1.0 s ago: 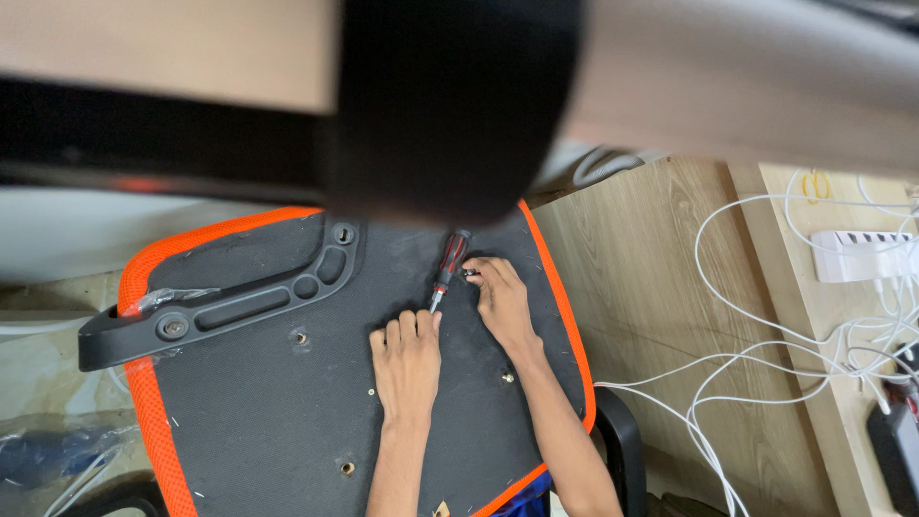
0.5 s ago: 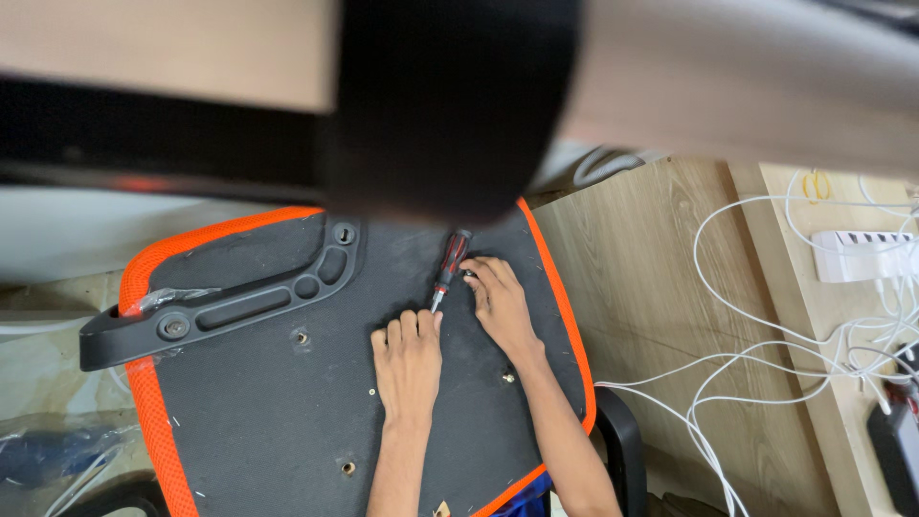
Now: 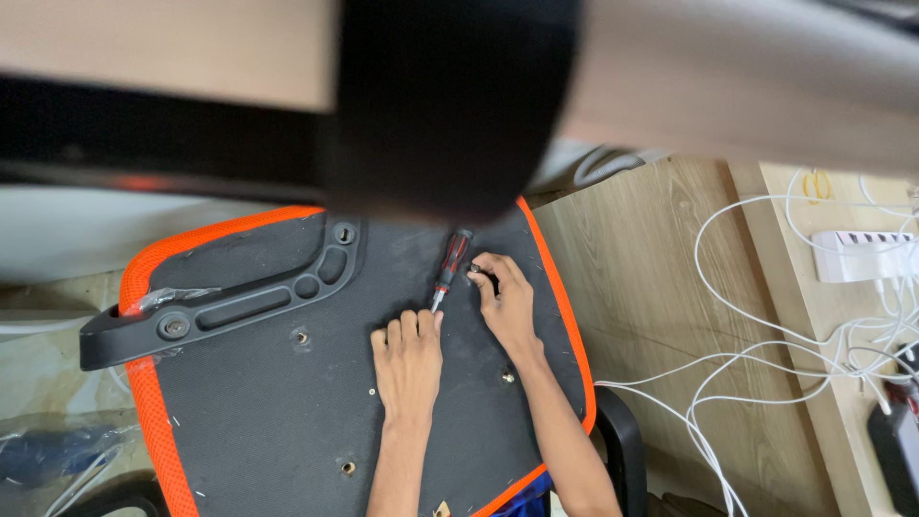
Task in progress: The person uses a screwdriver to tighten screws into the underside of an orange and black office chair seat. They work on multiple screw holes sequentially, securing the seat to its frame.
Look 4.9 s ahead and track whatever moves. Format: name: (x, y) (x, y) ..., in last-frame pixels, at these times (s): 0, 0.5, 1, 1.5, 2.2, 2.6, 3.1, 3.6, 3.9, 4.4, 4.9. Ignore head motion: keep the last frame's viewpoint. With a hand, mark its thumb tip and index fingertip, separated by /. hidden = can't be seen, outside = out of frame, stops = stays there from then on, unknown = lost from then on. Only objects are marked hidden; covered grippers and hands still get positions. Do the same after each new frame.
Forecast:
red and black screwdriver: (438, 294) (428, 294) (414, 295) (411, 292) (411, 292) (411, 292) (411, 292) (411, 292) (408, 292) (413, 296) (415, 296)
small metal screw: (472, 269) (483, 276) (464, 279) (451, 299) (429, 318) (427, 320) (436, 310) (480, 266) (475, 270) stops
left hand: (436, 314)/(424, 331) (422, 317)/(408, 325) (401, 318)/(396, 299) (427, 338)/(441, 295) (428, 325)/(402, 277) (426, 319)/(404, 278) (433, 323)/(410, 287) (420, 324)/(422, 295) (399, 316)/(390, 295) (402, 314)/(391, 307) (403, 313)/(392, 307)
right hand: (475, 273)/(479, 262) (491, 262)/(486, 260) (463, 283)/(460, 269) (449, 307)/(450, 288) (438, 316)/(435, 306) (432, 325)/(424, 306) (445, 318)/(432, 294) (477, 270)/(478, 260) (470, 275)/(476, 265) stops

